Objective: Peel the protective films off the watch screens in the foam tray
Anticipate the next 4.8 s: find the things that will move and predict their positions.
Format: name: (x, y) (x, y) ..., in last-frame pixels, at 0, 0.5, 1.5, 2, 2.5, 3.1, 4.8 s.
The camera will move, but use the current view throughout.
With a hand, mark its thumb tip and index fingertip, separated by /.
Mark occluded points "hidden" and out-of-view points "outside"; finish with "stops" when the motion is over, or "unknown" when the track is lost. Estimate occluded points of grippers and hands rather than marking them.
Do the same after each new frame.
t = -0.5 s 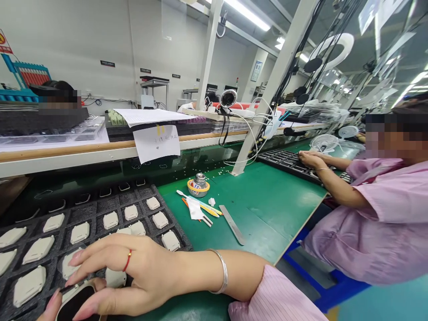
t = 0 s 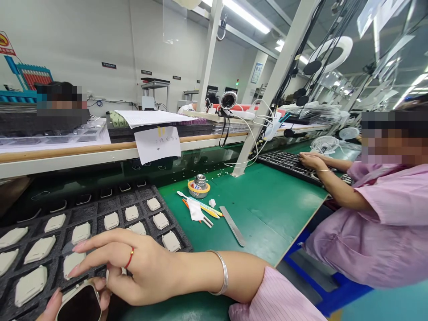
beige smartwatch body: (77, 308) (76, 311) outside outside (76, 320) (122, 241) (83, 208)
small stack of beige smartwatch bodies: (74, 265) (74, 265) (74, 265) (74, 265) (74, 265) (74, 265) (69, 216)
right hand: (105, 261)/(73, 277) (88, 295)/(78, 294) outside outside/(67, 318) outside/(61, 305) (120, 251)/(117, 227) (77, 215)/(80, 205)

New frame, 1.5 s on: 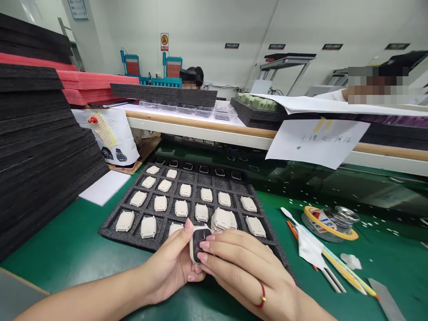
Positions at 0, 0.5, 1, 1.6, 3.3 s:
beige smartwatch body: (201, 245) (207, 257) (204, 248) (224, 213) (191, 167)
small stack of beige smartwatch bodies: (224, 220) (224, 220) (224, 220) (224, 220) (190, 169)
left hand: (194, 217)/(210, 243) (211, 237)/(210, 251) (201, 217)/(214, 242) (228, 264)/(218, 274) outside/(223, 319)
right hand: (216, 269)/(199, 261) (198, 286)/(200, 241) (201, 271)/(203, 231) (222, 220)/(221, 198) (187, 170)/(189, 163)

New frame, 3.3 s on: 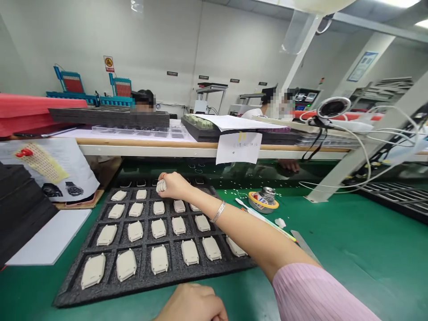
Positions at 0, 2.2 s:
small stack of beige smartwatch bodies: (161, 188) (204, 180)
right hand: (158, 189)/(159, 183) (193, 180)/(195, 175)

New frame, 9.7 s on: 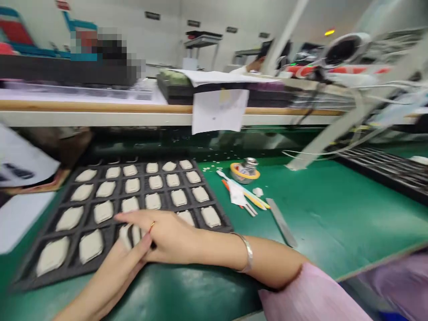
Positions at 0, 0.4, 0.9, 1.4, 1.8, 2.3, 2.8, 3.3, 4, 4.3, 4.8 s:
bunch of beige smartwatch bodies: (132, 236) (149, 251) (153, 245) (148, 252) (151, 254) (150, 256) (146, 256) (150, 256) (147, 251) (147, 254) (147, 256)
right hand: (134, 255)/(115, 219) (134, 278)/(121, 225) (137, 275)/(134, 206) (139, 267)/(129, 211) (137, 277)/(128, 217) (138, 276)/(125, 219) (157, 224)/(135, 205) (134, 287)/(132, 207) (136, 279)/(130, 206) (139, 280)/(129, 211) (138, 279)/(127, 216)

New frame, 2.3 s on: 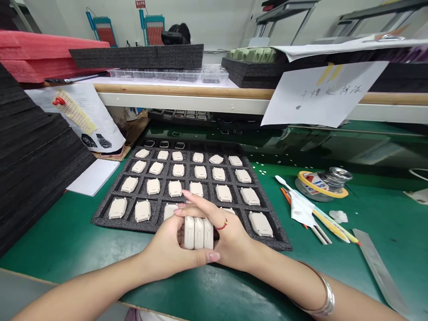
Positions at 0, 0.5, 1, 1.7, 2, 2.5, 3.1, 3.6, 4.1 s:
bunch of beige smartwatch bodies: (199, 234) (194, 231) (199, 234) (198, 228) (199, 230) (197, 232) (194, 236) (197, 245) (201, 230)
left hand: (222, 255)/(211, 222) (213, 249)/(210, 215) (209, 251)/(213, 213) (215, 252)/(212, 221) (203, 232)/(207, 226) (211, 240)/(206, 226) (211, 252)/(212, 220) (208, 248)/(220, 227) (212, 262)/(188, 183)
right hand: (184, 246)/(184, 192) (217, 205)/(190, 183) (183, 253)/(186, 184) (184, 247)/(190, 182) (186, 249)/(190, 185) (185, 248)/(189, 189) (208, 276)/(205, 189) (213, 224)/(188, 184) (185, 253)/(202, 170)

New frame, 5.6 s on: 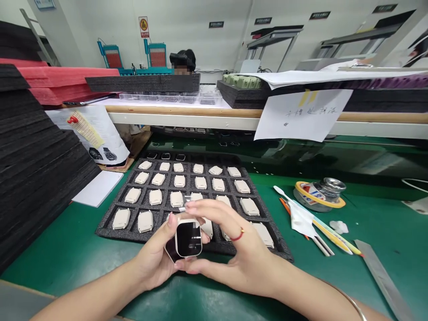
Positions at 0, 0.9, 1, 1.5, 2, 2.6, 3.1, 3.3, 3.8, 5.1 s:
bunch of beige smartwatch bodies: (175, 247) (173, 247) (173, 247) (178, 253) (173, 246) (176, 230) (177, 240) (184, 239) (189, 237) (185, 234)
beige smartwatch body: (189, 238) (188, 235) (188, 237) (193, 243) (190, 237) (214, 209) stops
left hand: (178, 211)/(199, 228) (178, 209)/(199, 224) (178, 210)/(200, 224) (188, 218)/(198, 235) (183, 210)/(199, 226) (183, 207)/(187, 215) (185, 207)/(192, 245) (185, 208)/(198, 235) (186, 207)/(206, 233) (183, 206)/(198, 232)
right hand: (189, 264)/(190, 215) (222, 261)/(191, 255) (223, 263)/(188, 257) (183, 262)/(182, 220) (190, 251)/(186, 218) (213, 215)/(211, 201) (186, 286)/(183, 238) (185, 264)/(190, 241) (216, 210)/(218, 218) (193, 257)/(186, 243)

